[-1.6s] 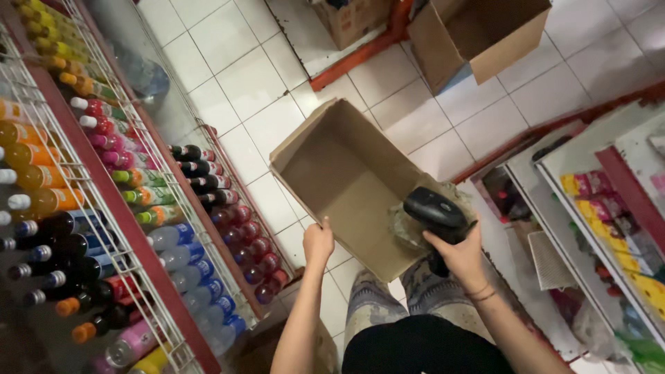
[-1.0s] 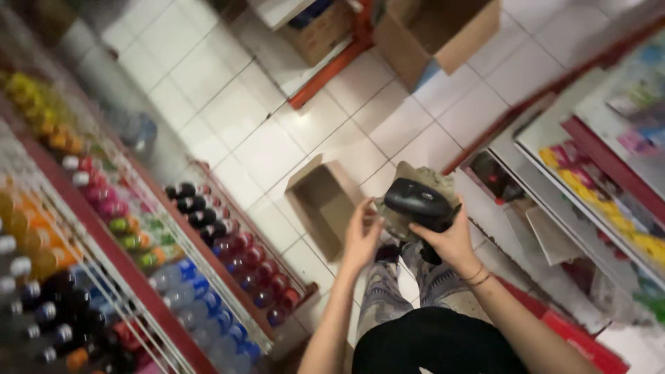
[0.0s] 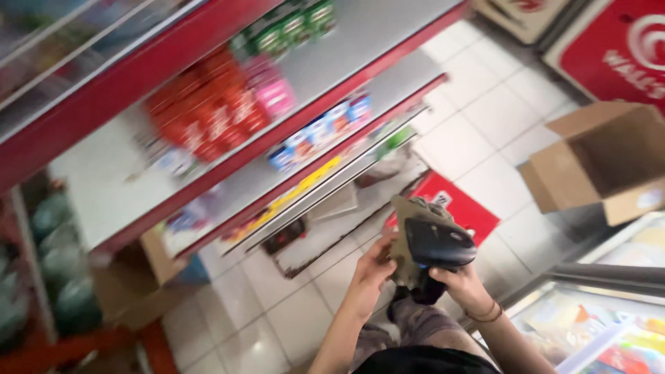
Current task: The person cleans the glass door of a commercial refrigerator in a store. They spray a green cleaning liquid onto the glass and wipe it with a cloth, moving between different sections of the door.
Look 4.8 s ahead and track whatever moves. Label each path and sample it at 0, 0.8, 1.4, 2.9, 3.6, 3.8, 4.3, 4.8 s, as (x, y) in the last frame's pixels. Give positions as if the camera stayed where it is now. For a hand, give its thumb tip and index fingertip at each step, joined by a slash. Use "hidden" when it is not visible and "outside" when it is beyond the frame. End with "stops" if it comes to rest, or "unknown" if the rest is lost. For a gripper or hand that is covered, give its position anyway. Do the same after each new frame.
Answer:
black barcode scanner: (436, 252) (600, 214) (649, 150) (486, 150) (482, 129) (475, 137) (473, 158) (482, 154)
olive-brown cloth: (414, 229) (570, 193) (629, 130) (464, 160) (474, 145) (470, 152) (463, 170) (476, 168)
green checkered cloth: hidden hidden (593, 139) (463, 179) (478, 156) (471, 164) (474, 182) (481, 181)
green spray bottle: (395, 140) (395, 140) (395, 140) (395, 140) (395, 140) (395, 140) (395, 140) (408, 147)
left hand: (394, 267)/(399, 237) (557, 203)/(575, 177) (545, 160)/(548, 156) (475, 186)/(458, 174) (456, 180)/(442, 183) (432, 181)/(428, 184) (400, 164)/(388, 171) (413, 162)/(412, 162)
right hand: (430, 270)/(434, 238) (577, 221)/(600, 210) (631, 155)/(648, 145) (488, 151)/(476, 143) (478, 129)/(470, 130) (472, 139)/(464, 139) (471, 158)/(464, 155) (481, 155)/(475, 154)

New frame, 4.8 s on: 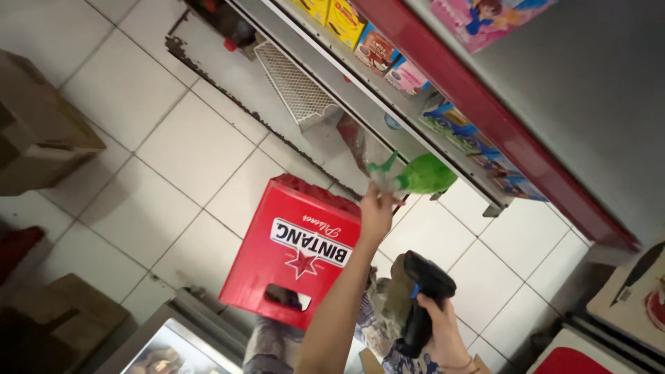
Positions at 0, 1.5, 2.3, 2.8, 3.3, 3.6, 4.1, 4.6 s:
black barcode scanner: (424, 298) outside outside outside outside outside outside hidden
olive-brown cloth: (398, 291) outside outside outside outside outside outside outside
green checkered cloth: (378, 301) outside outside outside outside outside hidden hidden
green spray bottle: (416, 176) outside hidden hidden hidden hidden hidden hidden
left hand: (391, 190)/(390, 188) outside unknown
right hand: (423, 298)/(422, 285) outside outside outside outside outside outside outside

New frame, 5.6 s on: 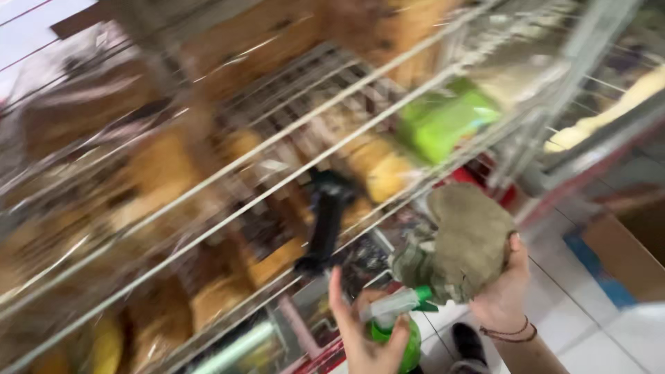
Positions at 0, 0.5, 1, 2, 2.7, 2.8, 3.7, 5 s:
olive-brown cloth: (468, 239) outside outside hidden hidden hidden outside hidden
green checkered cloth: (414, 262) outside outside outside outside outside outside hidden
green spray bottle: (395, 327) outside outside outside outside outside outside hidden
left hand: (405, 314)/(332, 274) outside outside outside outside outside outside unknown
right hand: (514, 236)/(481, 215) outside outside outside unknown

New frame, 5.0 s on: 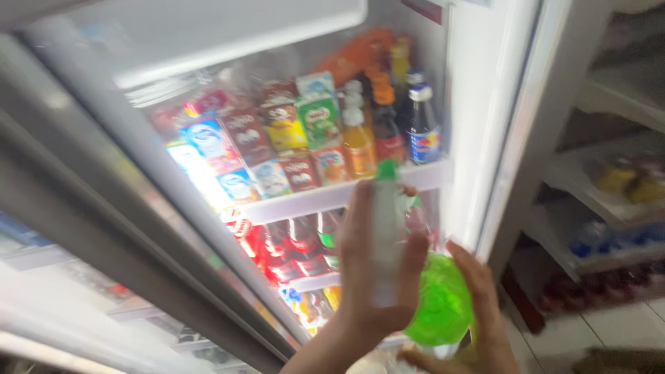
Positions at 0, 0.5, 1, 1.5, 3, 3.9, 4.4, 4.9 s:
green spray bottle: (421, 280) (416, 236) (273, 284) (264, 355) outside outside outside outside
left hand: (427, 228)/(404, 197) (468, 165)/(399, 155) (257, 217)/(231, 202) (230, 303)/(229, 283) outside outside outside outside
right hand: (406, 344)/(456, 252) (378, 290)/(428, 213) (273, 345)/(305, 245) outside/(313, 313) outside outside outside outside

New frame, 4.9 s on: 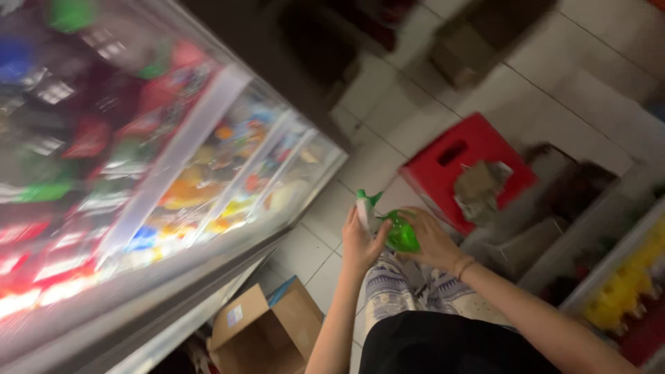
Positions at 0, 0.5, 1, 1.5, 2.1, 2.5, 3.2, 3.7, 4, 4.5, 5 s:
olive-brown cloth: (476, 185) (476, 185) (475, 190) (468, 187) (461, 166) (414, 173) hidden hidden hidden hidden hidden
green checkered cloth: (480, 206) (480, 206) (476, 189) stops
green spray bottle: (393, 226) (486, 189) (500, 145) stops
left hand: (388, 221)/(372, 203) (483, 200)/(476, 191) (497, 163)/(494, 147) (483, 161)/(482, 136) (450, 159)/(453, 165) (381, 167)/(405, 148) unknown
right hand: (399, 257)/(401, 212) (480, 214)/(499, 182) (482, 204)/(498, 190) (481, 193)/(483, 191) (461, 194)/(465, 184) (488, 208)/(491, 186) unknown

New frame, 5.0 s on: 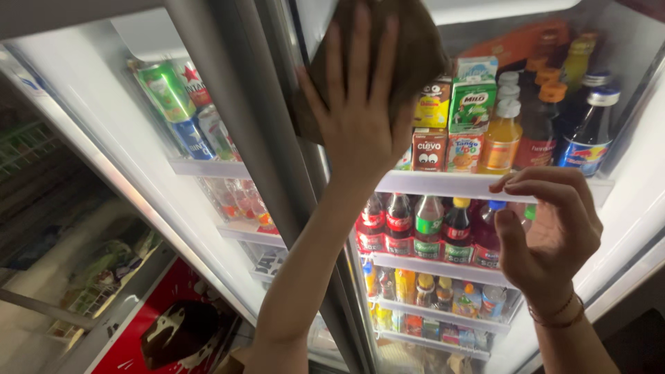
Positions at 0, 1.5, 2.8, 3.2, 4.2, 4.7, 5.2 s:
olive-brown cloth: (369, 68) (513, 168) (500, 336) (428, 202) (391, 265) (392, 316) (387, 344)
left hand: (406, 101)/(388, 50) (530, 211)/(548, 178) (500, 342)/(541, 341) (433, 241)/(458, 224) (407, 275)/(420, 263) (404, 331)/(411, 313) (395, 356)/(398, 343)
right hand: (502, 203)/(514, 184) (621, 321)/(628, 311) outside (550, 344)/(550, 336) (458, 354)/(457, 349) (430, 373)/(430, 369) outside

